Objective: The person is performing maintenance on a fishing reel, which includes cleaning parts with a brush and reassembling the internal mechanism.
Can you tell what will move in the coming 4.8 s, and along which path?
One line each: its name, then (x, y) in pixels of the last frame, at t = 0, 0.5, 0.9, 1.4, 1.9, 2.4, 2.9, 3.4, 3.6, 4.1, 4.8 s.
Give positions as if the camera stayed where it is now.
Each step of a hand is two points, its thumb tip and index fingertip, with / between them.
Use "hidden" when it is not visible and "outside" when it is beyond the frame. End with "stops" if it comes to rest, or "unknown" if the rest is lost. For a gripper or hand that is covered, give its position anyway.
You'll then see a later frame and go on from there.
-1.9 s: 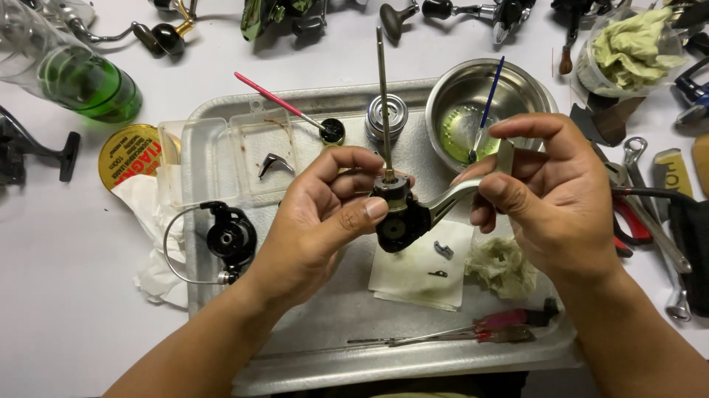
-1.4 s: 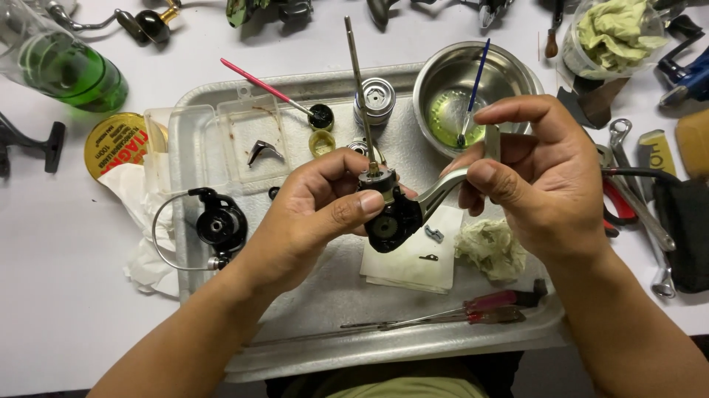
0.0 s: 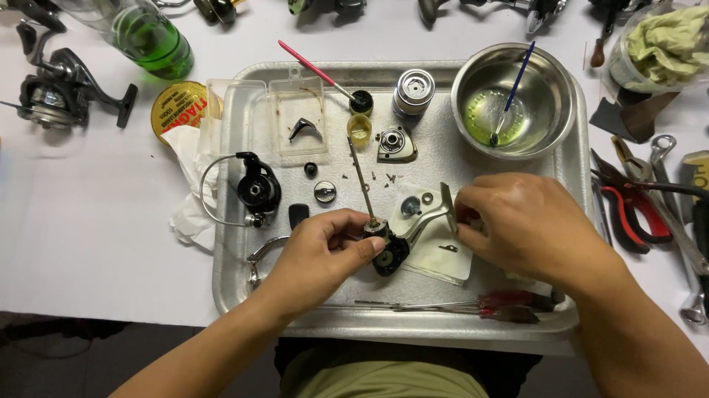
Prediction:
small gray metal slider part: hidden hidden hidden hidden (434, 257) (423, 232) (401, 227) (394, 226) (393, 225) (404, 227) (407, 237)
left hand: (380, 244)/(376, 229) (375, 240)/(371, 221) (380, 240)/(370, 220) (378, 243)/(356, 227) (409, 253)/(420, 240) (421, 233)/(434, 227) (402, 225)/(409, 220) (398, 219)/(403, 218) (395, 221)/(402, 217) (399, 222)/(400, 218) (405, 233)/(402, 233)
right hand: (454, 229)/(477, 220) (470, 221)/(488, 214) (470, 220)/(481, 215) (456, 226)/(462, 220) (429, 258)/(438, 247) (417, 236)/(426, 218) (398, 229)/(396, 209) (390, 225)/(385, 208) (388, 225)/(383, 211) (392, 236)/(386, 186) (273, 47)/(296, 53)

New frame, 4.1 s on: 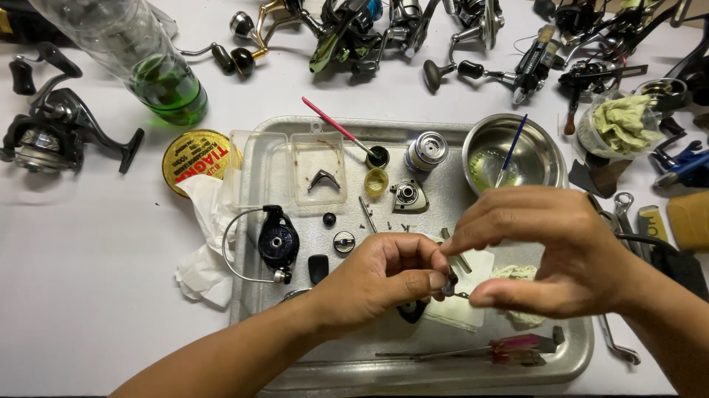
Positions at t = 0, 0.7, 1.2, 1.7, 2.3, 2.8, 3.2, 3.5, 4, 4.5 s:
pink-handled brush: (339, 127) (339, 129) (343, 109) (400, 130) (407, 141) (618, 171) (569, 247) (549, 262) (545, 265) (549, 280)
left hand: (444, 280)/(443, 275) (448, 290)/(444, 289) (447, 290)/(444, 287) (444, 282)/(442, 282) (442, 282)/(441, 282) (442, 275)/(442, 275) stops
right hand: (469, 304)/(449, 252) (303, 105)/(320, 110) (310, 88)/(324, 101) (388, 137)/(393, 128) (391, 150)/(396, 140) (703, 162)/(691, 152) (626, 238)/(621, 229) (601, 259)/(599, 250) (586, 263)/(597, 260) (592, 278)/(607, 271)

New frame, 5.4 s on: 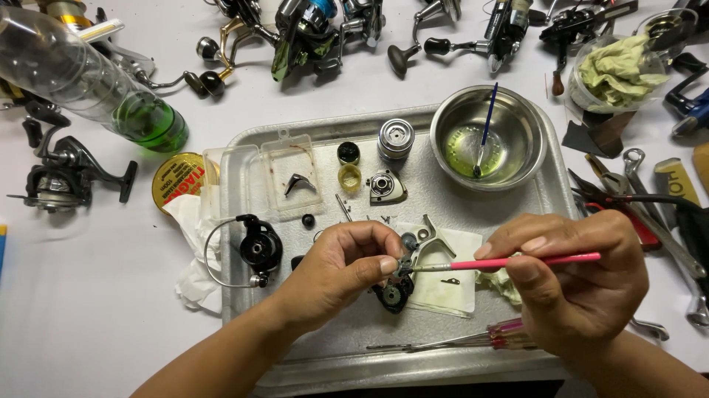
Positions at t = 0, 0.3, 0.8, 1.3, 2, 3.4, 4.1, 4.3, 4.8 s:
pink-handled brush: (501, 263) (506, 273) (507, 294) (509, 306) (514, 272) (500, 246) (508, 252) (507, 251) (511, 241)
right hand: (520, 259)/(546, 249) (530, 287)/(553, 267) (521, 305)/(552, 292) (525, 324)/(551, 306) (541, 272)/(566, 257) (521, 231)/(541, 230) (529, 238)/(556, 240) (521, 238)/(555, 241) (532, 230)/(567, 231)

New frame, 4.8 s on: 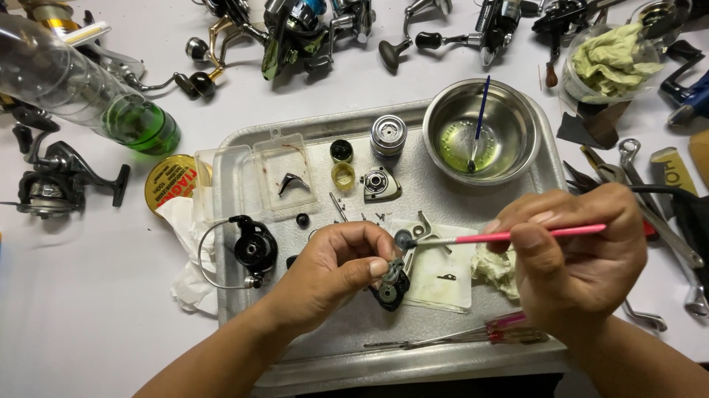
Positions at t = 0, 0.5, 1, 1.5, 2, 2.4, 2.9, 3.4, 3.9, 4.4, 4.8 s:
small gray metal slider part: (393, 271) (401, 259) (397, 254) (396, 251) (392, 244) (389, 248) (390, 261) stops
pink-handled brush: (502, 237) (454, 151) (353, 136) (355, 112) (413, 85) (537, 210) (498, 242) (497, 251) (498, 254) (495, 269) (498, 271)
left hand: (387, 266)/(390, 263) (394, 260)/(395, 256) (390, 252)/(390, 252) (390, 251)/(390, 249) (383, 243)/(385, 243) (378, 250)/(382, 250) (384, 260)/(387, 255) stops
right hand: (522, 225)/(558, 224) (457, 161)/(469, 147) (345, 147)/(337, 136) (347, 118)/(352, 105) (423, 63)/(432, 63) (581, 200)/(592, 191) (528, 237)/(547, 232) (520, 249)/(549, 244) (519, 251)/(549, 245) (513, 266)/(541, 258) (519, 265)/(544, 257)

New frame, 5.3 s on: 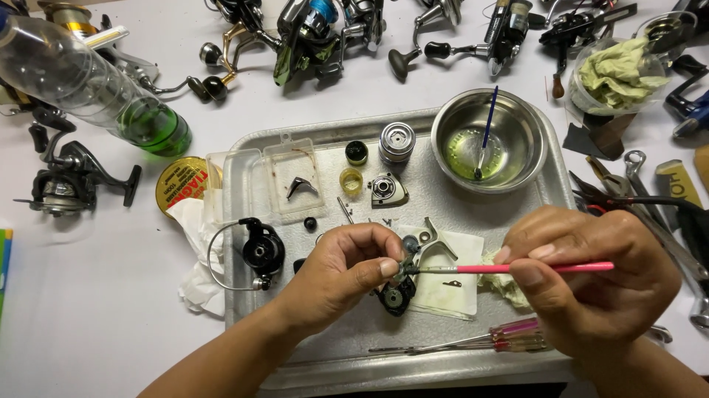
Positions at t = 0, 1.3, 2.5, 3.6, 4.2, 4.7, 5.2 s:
pink-handled brush: (506, 269) (511, 295) (510, 283) (482, 233) (494, 238) (503, 248) (502, 258)
right hand: (521, 259)/(549, 258) (517, 301)/(536, 283) (516, 287)/(536, 271) (515, 204)/(530, 213) (524, 212)/(546, 221) (533, 225)/(561, 238) (523, 244)/(550, 251)

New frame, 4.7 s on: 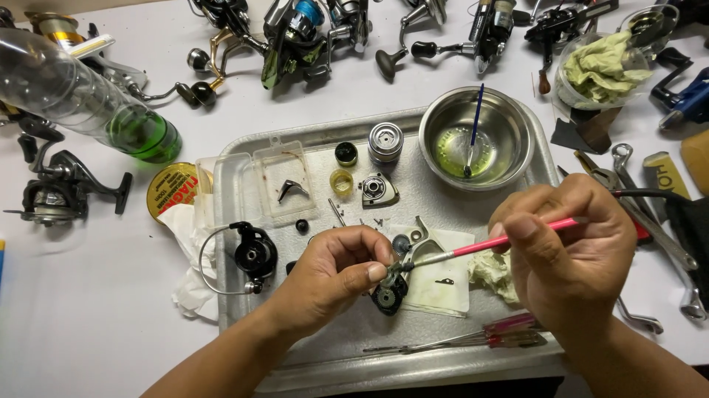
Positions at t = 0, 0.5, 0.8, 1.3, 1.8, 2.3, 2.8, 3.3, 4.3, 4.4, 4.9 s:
small gray metal slider part: (392, 273) (393, 272) (392, 271) (391, 272) (390, 272) (389, 273) (385, 273) (392, 283) (394, 297) (395, 298) (389, 285)
pink-handled brush: (487, 244) (486, 254) (486, 260) (494, 244) (490, 241) (466, 229) (464, 215) (542, 188) (305, 124) (307, 127) (293, 144)
left hand: (384, 270)/(388, 265) (384, 269)/(388, 266) (385, 269)/(388, 263) (385, 270)/(388, 265) (384, 268)/(387, 265) (382, 270)/(388, 265) (379, 270)/(382, 266) (385, 279)/(389, 273) (387, 293)/(389, 292) (390, 293)/(389, 294) (381, 282)/(383, 281)
right hand: (515, 220)/(544, 232) (506, 240)/(533, 246) (504, 246)/(532, 255) (514, 226)/(545, 241) (505, 230)/(537, 233) (493, 218)/(495, 213) (489, 208)/(493, 190) (586, 179)/(576, 159) (293, 128)/(276, 103) (291, 134)/(274, 105) (263, 131)/(254, 102)

